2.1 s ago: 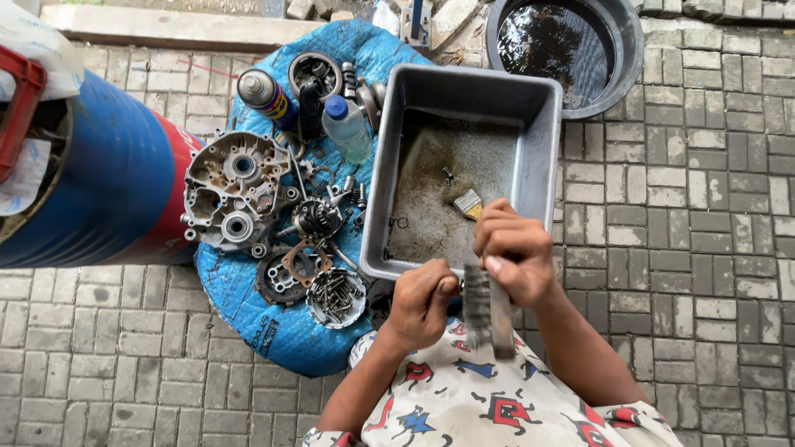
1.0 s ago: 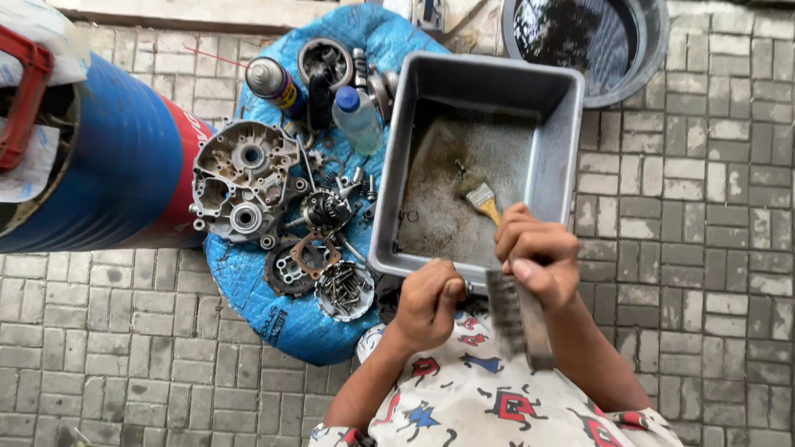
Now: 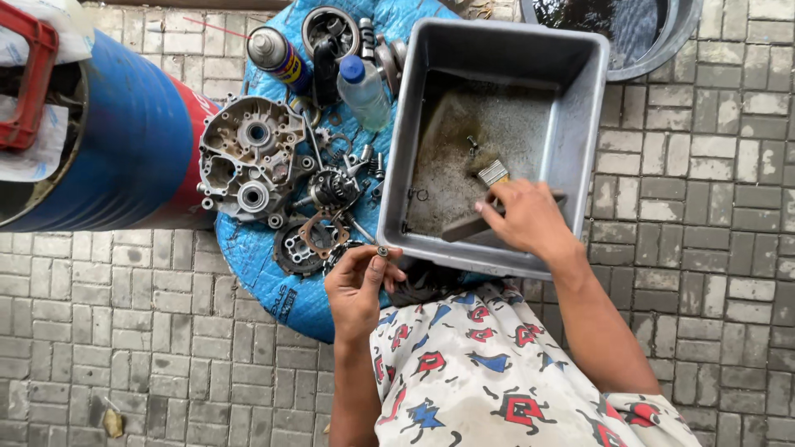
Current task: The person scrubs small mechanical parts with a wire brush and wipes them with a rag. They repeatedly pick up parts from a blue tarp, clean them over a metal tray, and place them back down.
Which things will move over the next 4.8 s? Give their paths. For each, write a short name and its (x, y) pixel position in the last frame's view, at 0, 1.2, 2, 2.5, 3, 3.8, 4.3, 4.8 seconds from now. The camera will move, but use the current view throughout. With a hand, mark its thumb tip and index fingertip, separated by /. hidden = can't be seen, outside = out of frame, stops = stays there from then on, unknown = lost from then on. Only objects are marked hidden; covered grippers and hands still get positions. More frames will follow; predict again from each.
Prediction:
wire brush: (487, 221) (467, 238) stops
dark rag: (429, 281) (487, 304) (496, 259) (503, 269) (492, 270) (469, 282) (474, 286) (478, 296)
small metal bolt: (383, 251) (437, 302) (455, 270) (471, 269) hidden hidden hidden hidden
left hand: (379, 256)/(385, 255) (436, 296)/(436, 290) (445, 263)/(448, 266) (460, 267)/(461, 270) (469, 264)/(468, 269) (451, 258)/(444, 254) (456, 275)/(451, 274) (462, 279)/(465, 276)
right hand: (482, 201)/(494, 205) (496, 340)/(499, 310) (522, 242)/(522, 222) (521, 238)/(519, 222) (478, 258)/(486, 245) (464, 267)/(458, 248) (479, 248)/(462, 255) (484, 259)/(470, 256)

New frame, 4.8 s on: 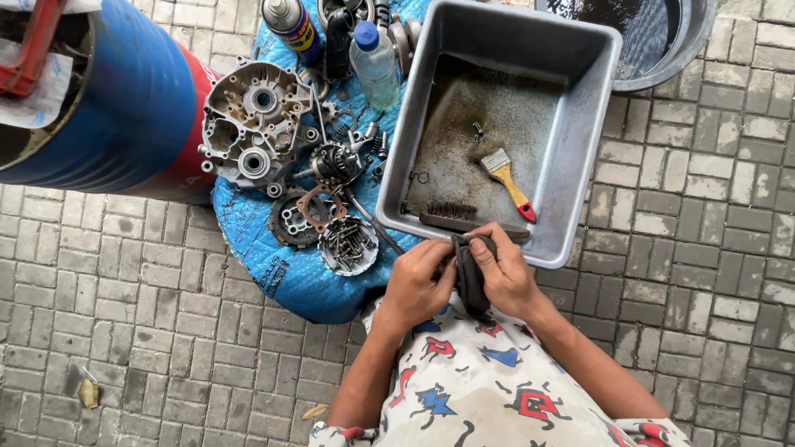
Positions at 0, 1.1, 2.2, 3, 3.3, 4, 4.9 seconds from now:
wire brush: (466, 222) (466, 222) (466, 222) (486, 186) (496, 172) (437, 110) (495, 119)
dark rag: (470, 273) (410, 265) (426, 267) stops
small metal bolt: (477, 128) (477, 128) hidden hidden (465, 65) (441, 55) (450, 95)
left hand: (455, 255)/(459, 251) (347, 253)/(346, 249) (478, 133)/(473, 129) (482, 115)/(479, 112) (459, 67)/(466, 61) (434, 54)/(444, 41) (443, 96)/(448, 84)
right hand: (478, 236)/(464, 234) (424, 299)/(419, 276) (482, 233)/(489, 211) (497, 207)/(493, 201) (488, 200)/(494, 169) (437, 140)/(439, 103) (504, 176)/(505, 143)

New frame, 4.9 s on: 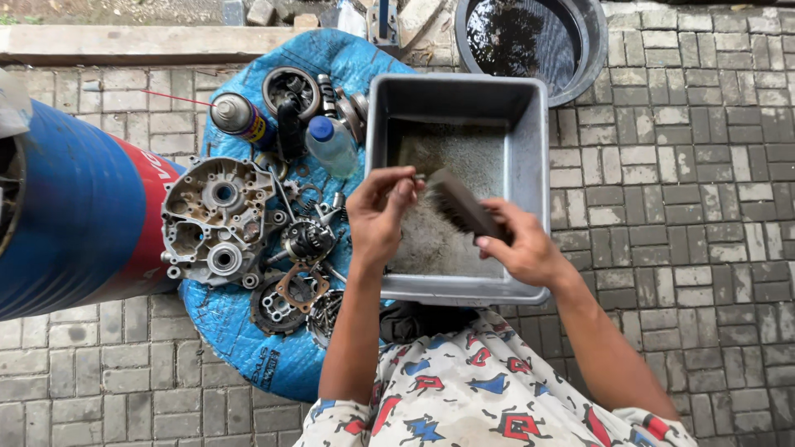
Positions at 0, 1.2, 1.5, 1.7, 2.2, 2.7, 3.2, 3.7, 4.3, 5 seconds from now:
wire brush: (470, 211) (551, 295) (562, 315) (561, 284) (551, 307) (579, 268) (604, 273) (620, 209) (583, 230) (611, 226)
small metal bolt: (417, 180) (495, 300) (495, 290) (495, 283) (498, 282) (500, 281) (513, 261) (525, 242) (485, 247) (501, 247)
left hand: (411, 182)/(413, 171) (518, 303)/(513, 315) (525, 309)/(512, 310) (508, 288)/(510, 301) (523, 300)/(513, 303) (517, 283)/(515, 295) (554, 286)/(549, 287) (544, 233)/(549, 230) (511, 245)/(508, 227) (515, 237)/(516, 239)
right hand: (481, 239)/(474, 207) (547, 250)/(530, 266) (554, 269)/(541, 281) (564, 248)/(551, 267) (551, 269)/(531, 280) (574, 237)/(555, 252) (583, 241)/(561, 254) (586, 188)/(572, 210) (557, 208)/(544, 229) (574, 205)/(555, 226)

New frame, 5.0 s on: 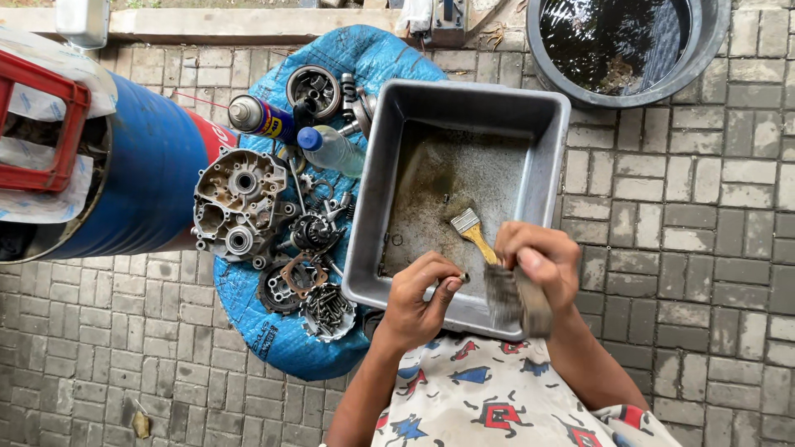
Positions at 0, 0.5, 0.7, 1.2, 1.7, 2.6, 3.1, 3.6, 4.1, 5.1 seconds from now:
wire brush: (520, 296) (489, 278) (510, 307) (492, 267) (492, 299) (500, 320) (507, 300) (497, 284) stops
small metal bolt: (462, 278) (462, 287) (462, 290) (457, 289) (463, 291) (461, 295) (469, 297) (467, 301) (471, 301) (464, 290)
left hand: (458, 277)/(465, 277) (454, 293)/(461, 298) (455, 288)/(462, 294) (452, 286)/(460, 293) (457, 287)/(465, 298) (453, 289)/(460, 302) (462, 289)/(465, 305) (457, 292)/(467, 311) (462, 295)/(469, 313) (454, 283)/(464, 302)
right hand: (520, 255)/(508, 272) (486, 248)/(486, 262) (500, 270)/(500, 281) (499, 234)/(502, 250) (485, 263)/(487, 276) (490, 280)/(489, 290) (504, 267)/(501, 276) (494, 253)/(496, 268) (490, 254)/(489, 270) (488, 255)/(488, 271)

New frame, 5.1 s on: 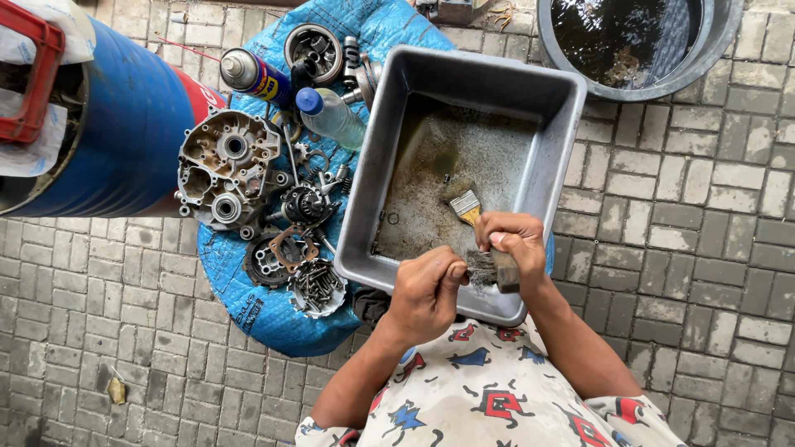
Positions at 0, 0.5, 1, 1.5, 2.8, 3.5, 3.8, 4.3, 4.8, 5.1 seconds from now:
wire brush: (498, 267) (495, 262) (508, 255) (491, 301) (463, 255) (436, 257) stops
dark rag: (371, 305) (371, 305) (371, 305) (371, 305) (371, 305) (371, 305) (379, 306) (272, 354) (255, 405) (251, 389)
small metal bolt: (468, 272) (469, 274) (479, 308) hidden (403, 284) (334, 305) (314, 316) hidden hidden hidden
left hand: (459, 264)/(466, 284) (462, 270)/(464, 294) (474, 295)/(466, 326) (459, 272)/(459, 305) (393, 270)/(398, 306) (331, 312)/(338, 308) (314, 322)/(314, 315) (266, 375)/(265, 374) (234, 407)/(249, 365) (249, 392)/(262, 358)
right hand: (493, 238)/(490, 255) (490, 232)/(486, 249) (513, 222)/(514, 243) (488, 263)/(490, 278) (463, 217)/(469, 237) (392, 336)/(376, 332) (405, 315)/(397, 303) (268, 389)/(274, 349) (272, 380)/(269, 381) (271, 363)/(262, 351)

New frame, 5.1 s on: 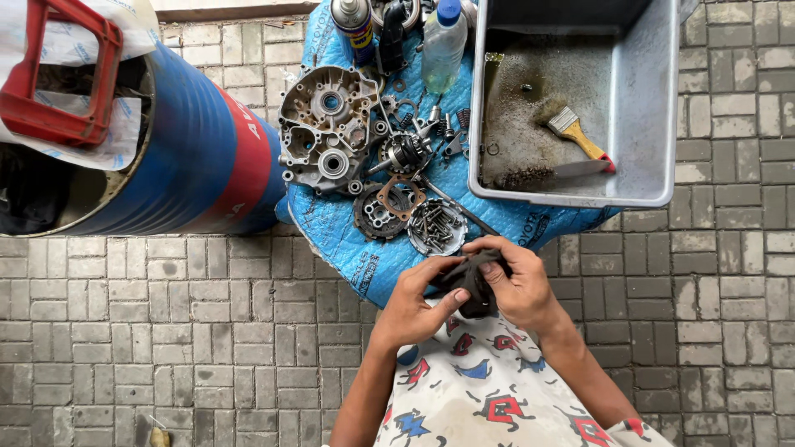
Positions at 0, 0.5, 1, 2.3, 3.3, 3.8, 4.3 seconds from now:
dark rag: (473, 283) (453, 268) (463, 293) (468, 263) (520, 257) (543, 228) (498, 240)
left hand: (467, 290)/(465, 259) (448, 274)/(446, 267) (457, 268)/(463, 261) (452, 262)/(455, 257) (420, 246)/(428, 246) (421, 231)/(414, 214) (474, 186)/(474, 173)
right hand: (485, 255)/(467, 249) (468, 269)/(449, 240) (477, 274)/(449, 247) (480, 227)/(465, 240) (557, 242)/(561, 238) (543, 238)/(552, 233) (516, 235)/(503, 213)

